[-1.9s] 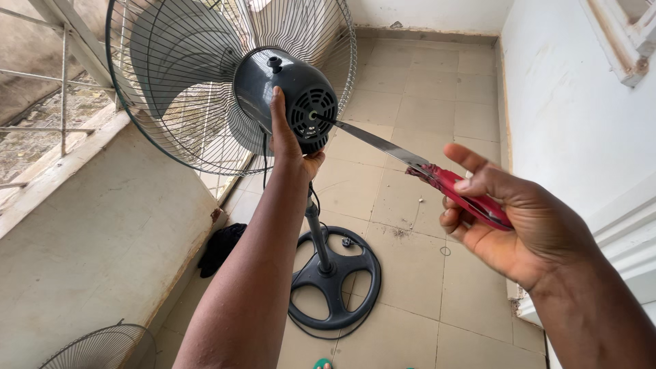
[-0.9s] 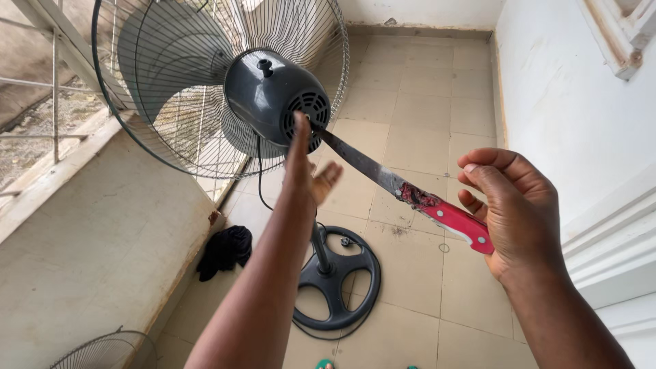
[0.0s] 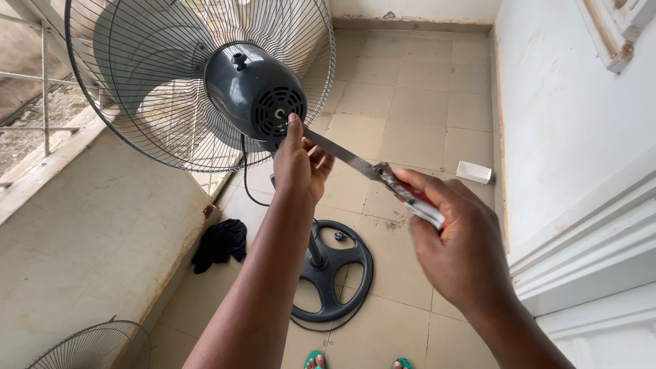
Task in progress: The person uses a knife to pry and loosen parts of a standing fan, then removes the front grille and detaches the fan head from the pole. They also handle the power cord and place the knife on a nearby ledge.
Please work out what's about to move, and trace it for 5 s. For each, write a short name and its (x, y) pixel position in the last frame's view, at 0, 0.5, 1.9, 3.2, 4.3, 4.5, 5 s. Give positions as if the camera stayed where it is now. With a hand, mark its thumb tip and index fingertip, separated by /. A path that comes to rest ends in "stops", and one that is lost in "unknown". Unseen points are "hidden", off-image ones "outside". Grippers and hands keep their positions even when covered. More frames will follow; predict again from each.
red-handled kitchen knife: (371, 170) (351, 173) (370, 182) (376, 182) (381, 194) (369, 184) (376, 184)
black standing fan: (256, 94) (256, 94) (269, 106) (268, 99) stops
left hand: (293, 119)/(309, 130) (308, 125)/(310, 132) (251, 78)/(259, 110) (274, 77)/(251, 123) (271, 79)/(248, 122) (271, 78)/(255, 120) (274, 78)/(255, 122)
right hand: (412, 215)/(405, 172) (383, 222)/(363, 189) (400, 228)/(388, 191) (409, 195)/(408, 187) (424, 229)/(420, 205) (396, 234)/(392, 195) (396, 202)/(414, 167)

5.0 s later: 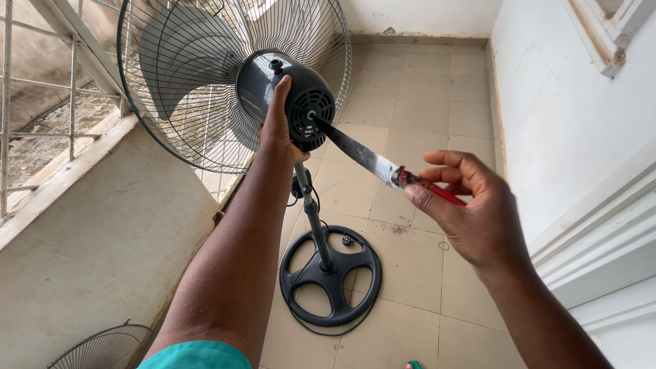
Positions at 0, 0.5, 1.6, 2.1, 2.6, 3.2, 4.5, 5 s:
red-handled kitchen knife: (387, 170) (385, 172) (386, 176) (380, 187) (394, 169) (402, 172) (383, 158) (378, 169)
left hand: (289, 82)/(269, 125) (289, 84)/(268, 125) (286, 85)/(270, 124) (289, 86)/(276, 121) (285, 83)/(288, 107) (283, 82)/(268, 109) (276, 83)/(268, 119) (274, 87)/(262, 125)
right hand: (406, 184)/(422, 154) (398, 208)/(425, 154) (415, 189)/(423, 177) (416, 179)/(396, 209) (420, 205)/(421, 184) (435, 214)/(432, 194) (416, 171)/(410, 165) (410, 202)/(405, 170)

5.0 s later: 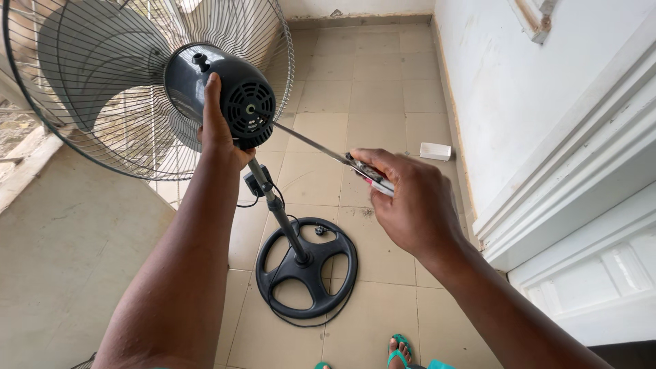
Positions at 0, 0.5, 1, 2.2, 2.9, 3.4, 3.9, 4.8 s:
red-handled kitchen knife: (333, 155) (329, 162) (343, 149) (338, 152) (371, 145) (380, 135) (340, 164) (347, 174)
black standing fan: (220, 92) (223, 93) (225, 95) (225, 94) (225, 94) (241, 102) (230, 96) (228, 94)
left hand: (215, 80)/(211, 123) (221, 80)/(215, 121) (222, 82)/(207, 126) (222, 82)/(207, 128) (202, 79)/(210, 109) (244, 92)/(214, 126) (212, 79)/(238, 108) (212, 80)/(237, 105)
right hand: (369, 185)/(360, 152) (353, 178)/(342, 173) (385, 175)/(377, 143) (373, 186)/(371, 144) (403, 185)/(401, 155) (397, 178)/(390, 153) (375, 197)/(370, 173) (372, 199)/(371, 187)

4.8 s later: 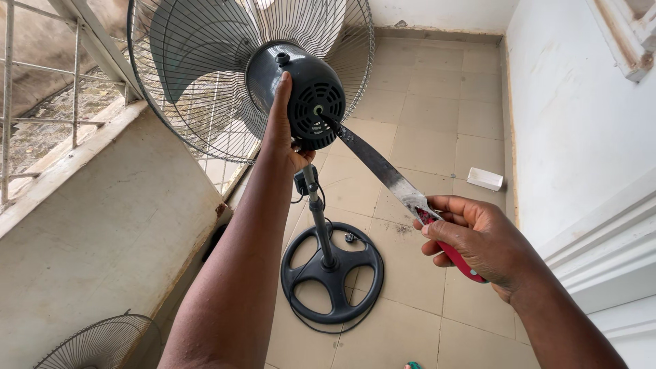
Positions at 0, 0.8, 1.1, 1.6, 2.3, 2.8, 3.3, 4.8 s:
red-handled kitchen knife: (402, 190) (403, 191) (399, 191) (411, 160) (421, 167) (420, 170) (411, 163) (412, 184)
left hand: (286, 79)/(299, 105) (287, 80)/(303, 108) (287, 83)/(301, 108) (288, 86)/(295, 110) (286, 86)/(289, 110) (272, 80)/(273, 105) (289, 80)/(295, 102) (295, 82)/(281, 119)
right hand: (426, 219)/(423, 206) (427, 221)/(421, 211) (421, 220)/(411, 210) (447, 193)/(441, 158) (462, 200)/(454, 174) (459, 208)/(454, 183) (447, 208)/(442, 188) (446, 199)/(429, 201)

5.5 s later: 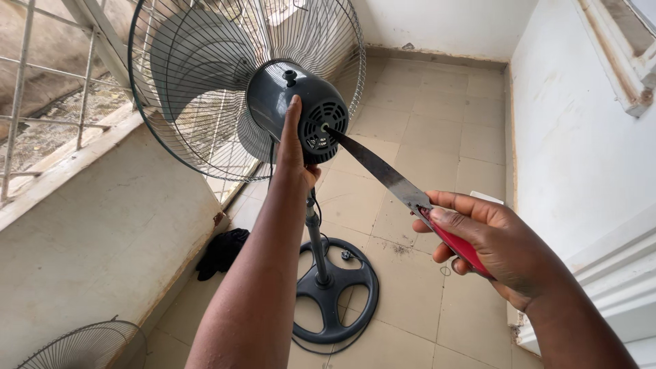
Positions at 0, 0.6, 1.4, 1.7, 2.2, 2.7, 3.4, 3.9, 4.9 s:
red-handled kitchen knife: (408, 194) (406, 185) (409, 181) (400, 184) (404, 180) (400, 186) (404, 185) (411, 179) (411, 154)
left hand: (295, 105)/(309, 124) (290, 101)/(303, 121) (291, 102)/(307, 123) (291, 102)/(311, 124) (292, 103)/(310, 123) (292, 103)/(311, 123) (294, 103)/(310, 124) (295, 102)/(306, 123) (305, 116)/(285, 149)
right hand: (444, 211)/(436, 205) (437, 235)/(435, 193) (427, 206)/(451, 167) (437, 191)/(446, 182) (441, 190)/(449, 183) (442, 194)/(451, 182) (424, 213)/(447, 167) (427, 219)/(459, 177) (421, 178)/(402, 186)

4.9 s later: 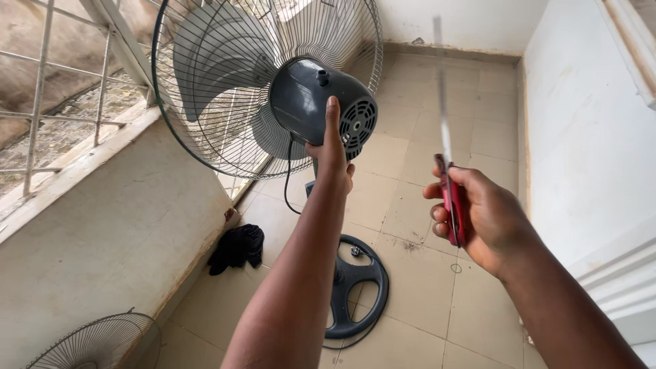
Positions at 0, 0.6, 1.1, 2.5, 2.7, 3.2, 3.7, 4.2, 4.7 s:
red-handled kitchen knife: (446, 144) (405, 106) (418, 91) (406, 168) (381, 176) (323, 216) (192, 245) (28, 231) (3, 235)
black standing fan: (322, 108) (340, 97) (358, 93) (385, 86) (379, 94) (368, 113) stops
left hand: (334, 104)/(308, 138) (348, 150)/(328, 141) (268, 118)/(209, 101) (303, 142)/(283, 143) (301, 167)/(270, 158) (292, 208)/(282, 208) (174, 243)/(161, 243) outside/(22, 268) outside
right hand: (456, 168)/(435, 176) (345, 119)/(408, 114) (375, 106)/(419, 101) (408, 160)/(400, 169) (379, 165)/(380, 183) (324, 206)/(314, 225) (198, 233)/(189, 254) (21, 251)/(35, 257) (45, 205)/(48, 214)

